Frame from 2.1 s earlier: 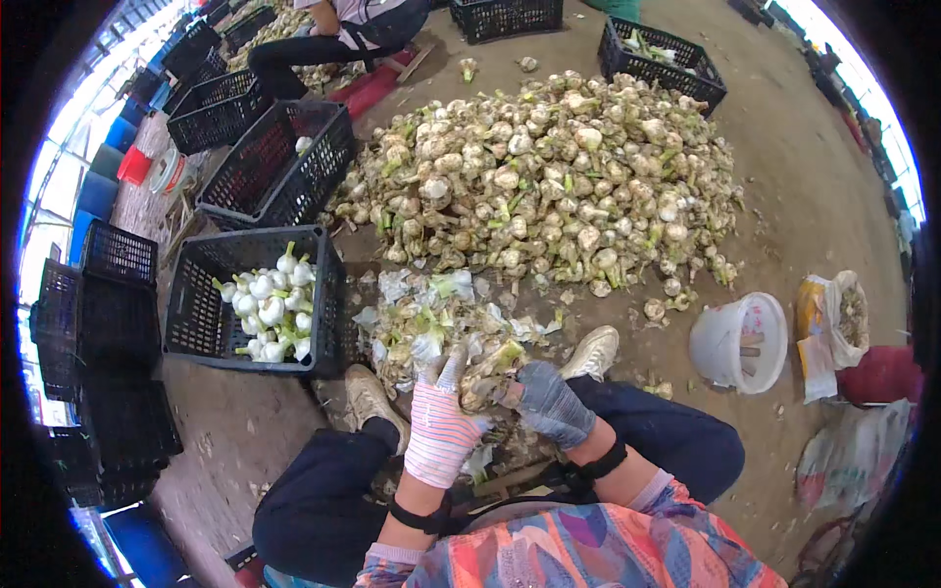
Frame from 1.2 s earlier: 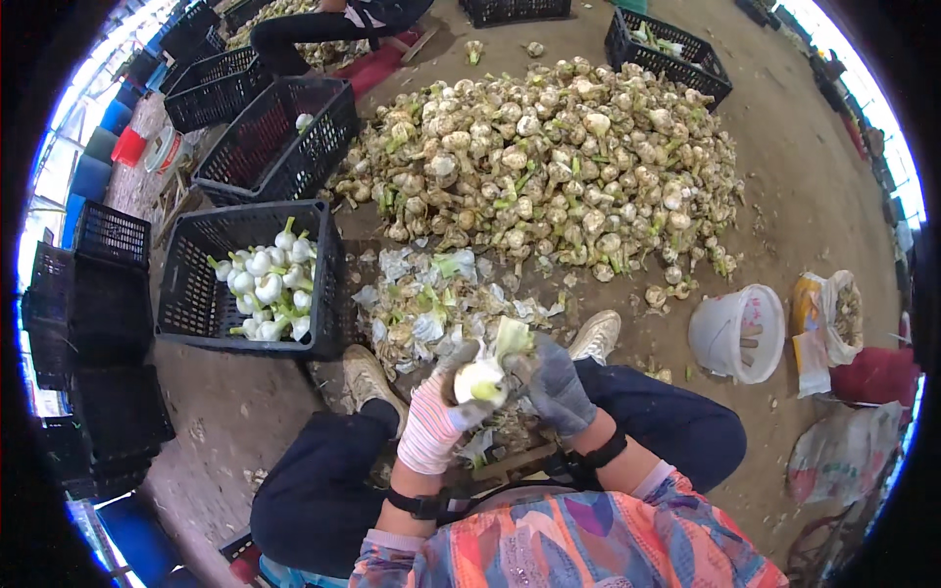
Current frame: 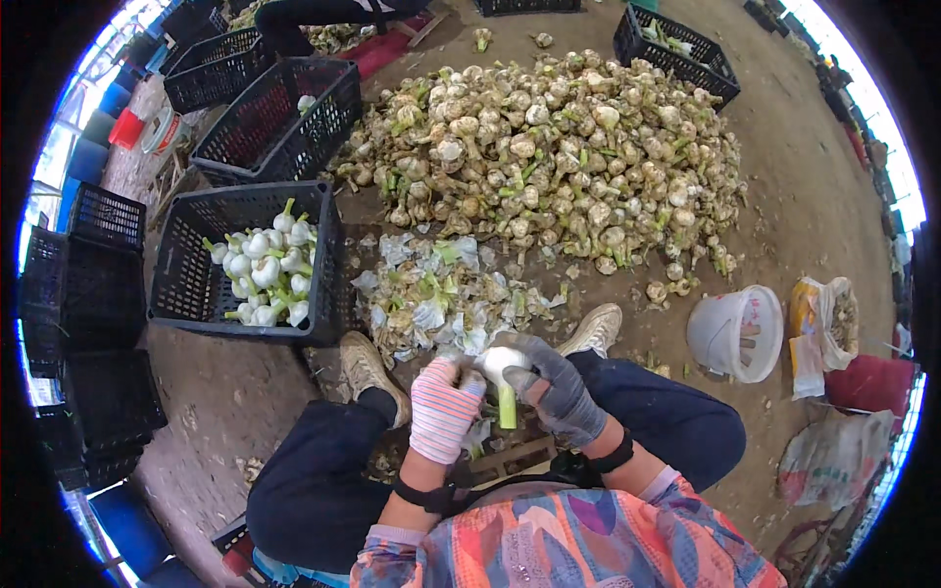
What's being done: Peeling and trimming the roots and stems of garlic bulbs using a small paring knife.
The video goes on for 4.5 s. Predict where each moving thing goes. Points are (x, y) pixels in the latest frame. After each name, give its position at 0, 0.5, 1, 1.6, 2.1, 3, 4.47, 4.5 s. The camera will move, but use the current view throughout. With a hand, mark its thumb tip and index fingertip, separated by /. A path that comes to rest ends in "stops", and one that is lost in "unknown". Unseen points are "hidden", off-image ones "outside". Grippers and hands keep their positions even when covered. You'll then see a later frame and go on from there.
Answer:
garlic bulb with green stem: (503, 369) (489, 360) (289, 259) hidden hidden hidden hidden hidden
garlic bulb with short stem: hidden hidden hidden hidden hidden (488, 190) (494, 363) (494, 365)
left hand: (475, 374)/(474, 364) (395, 346)/(406, 342) (420, 337)/(425, 330) (456, 353)/(450, 353) (514, 389)/(501, 385) (480, 350)/(464, 318) (506, 390)/(471, 344) (511, 393)/(472, 345)
right hand: (510, 377)/(505, 340) (501, 381)/(486, 349) (401, 326)/(396, 263) (432, 339)/(439, 288) (468, 339)/(470, 310) (506, 187)/(507, 176) (514, 372)/(505, 352) (514, 371)/(505, 349)

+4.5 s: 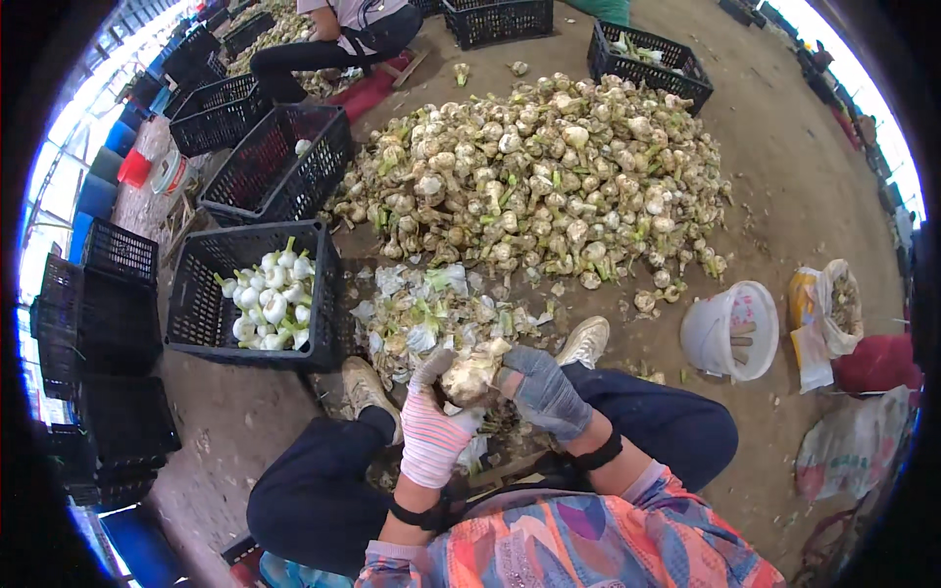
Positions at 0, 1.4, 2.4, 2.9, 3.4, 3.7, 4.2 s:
garlic bulb with short stem: (469, 375) (464, 376) (466, 375) (466, 374) (469, 389) (488, 412) (481, 396)
left hand: (486, 400)/(449, 358) (424, 364)/(448, 345) (426, 369)/(426, 364) (446, 363)/(465, 357) (470, 390)/(466, 360) (480, 412)/(481, 373) (504, 405)/(453, 341)
right hand: (487, 379)/(480, 360) (484, 392)/(473, 374) (521, 359)/(512, 342) (491, 356)/(477, 356) (504, 397)/(497, 377) (512, 384)/(505, 364) (496, 396)/(494, 377)

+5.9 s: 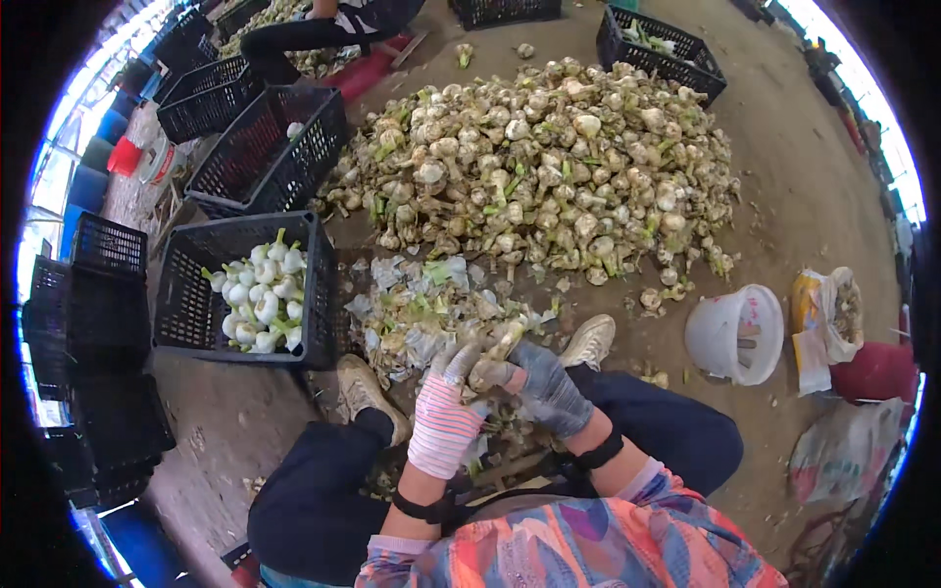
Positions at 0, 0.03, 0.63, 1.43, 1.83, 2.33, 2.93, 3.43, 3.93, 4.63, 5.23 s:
garlic bulb with green stem: (487, 369) (488, 370) (476, 384) (493, 405) (497, 380) (482, 386) (489, 382) (254, 296) hidden hidden hidden
garlic bulb with pale stem: hidden hidden hidden hidden hidden hidden hidden hidden (508, 313) (489, 381) (485, 401)
left hand: (490, 392)/(477, 342) (490, 396)/(476, 345) (441, 385)/(475, 377) (499, 431)/(483, 380) (484, 410)/(472, 372) (452, 390)/(458, 386) (431, 367)/(435, 355) (427, 366)/(426, 361) (474, 376)/(454, 345) (500, 402)/(474, 355) (502, 421)/(469, 371)
right hand: (488, 370)/(483, 356) (488, 375)/(484, 361) (495, 391)/(491, 387) (498, 378)/(501, 346) (504, 396)/(495, 362) (490, 396)/(483, 364) (510, 382)/(475, 372) (473, 304)/(477, 274) (518, 311)/(515, 305) (493, 393)/(497, 370) (511, 408)/(503, 395)

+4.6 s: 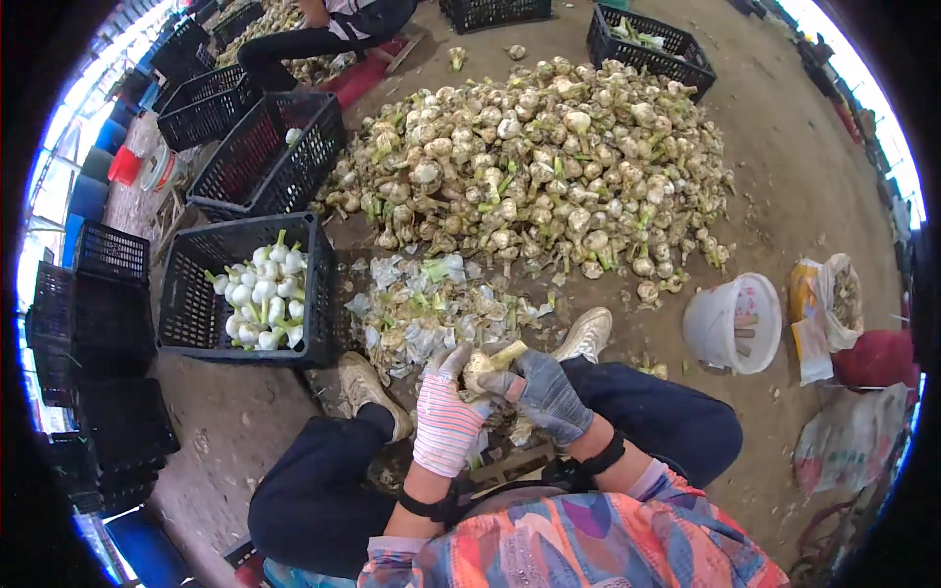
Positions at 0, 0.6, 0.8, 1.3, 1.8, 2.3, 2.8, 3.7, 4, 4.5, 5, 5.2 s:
garlic bulb with pale stem: (482, 370) (478, 390) (478, 401) (482, 386) (489, 389) (486, 374) (469, 374) (257, 294) hidden hidden hidden hidden
large garlic bulb with long green stem: hidden hidden hidden hidden hidden hidden hidden hidden hidden (519, 291) (488, 362) (487, 374)
left hand: (494, 392)/(467, 346) (495, 408)/(462, 360) (474, 408)/(474, 369) (488, 399)/(476, 359) (490, 414)/(475, 361) (475, 397)/(469, 384) (445, 375)/(448, 369) (277, 339)/(304, 318) (392, 344)/(397, 337) (481, 351)/(459, 321) (470, 343)/(478, 327) (466, 351)/(489, 342)
right hand: (486, 381)/(490, 361) (504, 396)/(497, 384) (503, 392)/(497, 378) (511, 372)/(509, 363) (505, 379)/(499, 340) (492, 389)/(483, 353) (483, 386)/(479, 359) (605, 264)/(618, 256) (588, 281)/(592, 279) (547, 311)/(546, 289) (499, 366)/(498, 349) (503, 369)/(492, 359)

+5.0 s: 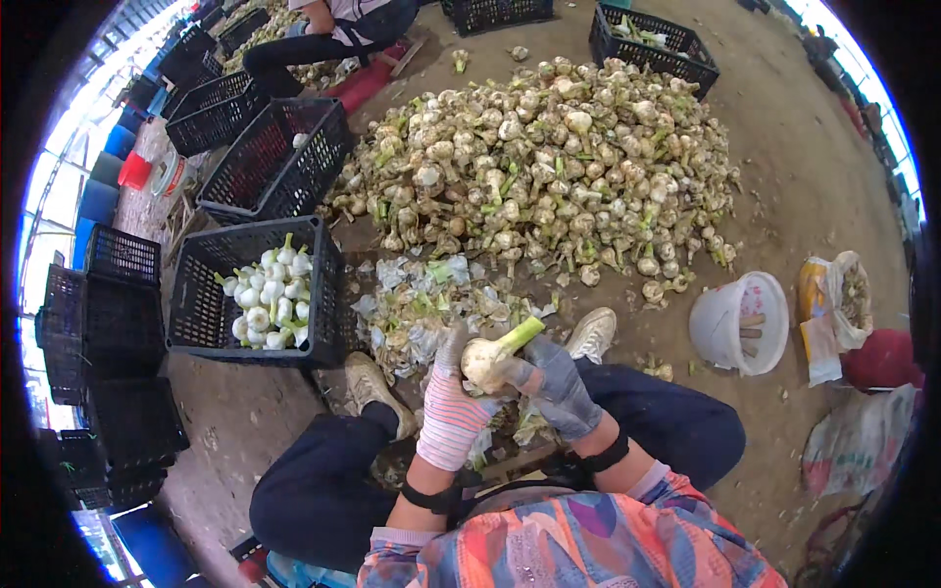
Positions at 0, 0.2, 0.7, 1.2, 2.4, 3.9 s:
large garlic bulb with long green stem: (485, 362) (484, 373) (474, 386) (475, 386) (495, 382) hidden
left hand: (468, 343)/(477, 328) (463, 350)/(486, 342) (445, 384)/(485, 359) (441, 390)/(477, 364) (477, 387)/(465, 385) (454, 375)/(459, 376)
right hand: (495, 366)/(496, 349) (499, 368)/(489, 359) (509, 382)/(501, 357) (509, 383)/(507, 369) (503, 390)/(497, 355) (587, 294)/(597, 276)

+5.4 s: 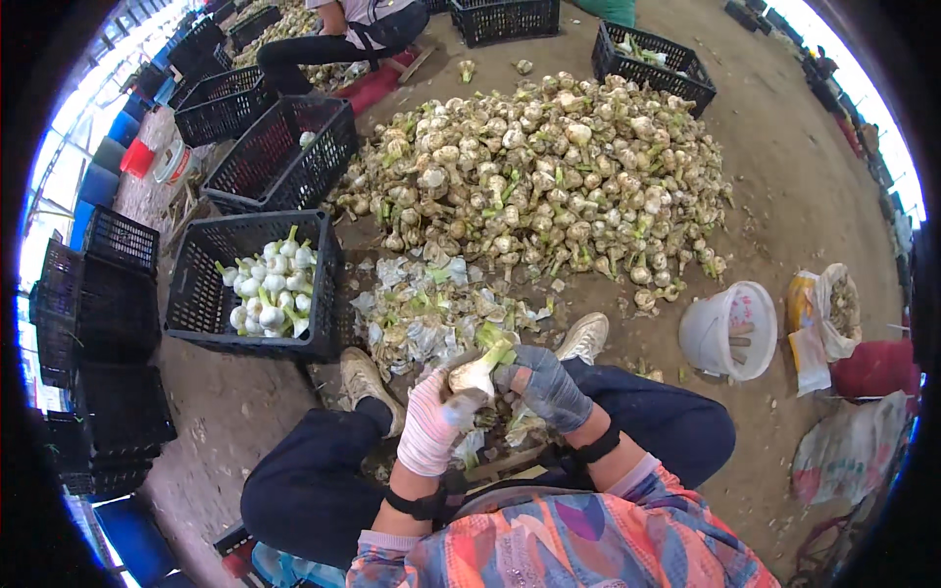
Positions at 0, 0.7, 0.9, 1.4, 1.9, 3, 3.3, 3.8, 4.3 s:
garlic bulb with green stem: (472, 381) (503, 397) (486, 381) (490, 372) (480, 363) hidden hidden hidden hidden
small garlic bulb with thin stem: hidden hidden hidden hidden hidden hidden (488, 302) (474, 354) (479, 372)
left hand: (479, 389)/(473, 359) (515, 413)/(493, 359) (497, 400)/(478, 361) (477, 389)/(470, 373) (438, 367)/(447, 362) (431, 368)/(437, 366) (442, 355)/(444, 350) (481, 375)/(468, 334) (493, 387)/(475, 346)
right hand: (493, 377)/(489, 375) (504, 366)/(510, 351) (504, 371)/(492, 348) (496, 384)/(489, 355) (492, 380)/(482, 355) (538, 275)/(532, 263) (502, 308)/(492, 292) (474, 353)/(471, 336) (486, 375)/(471, 363)

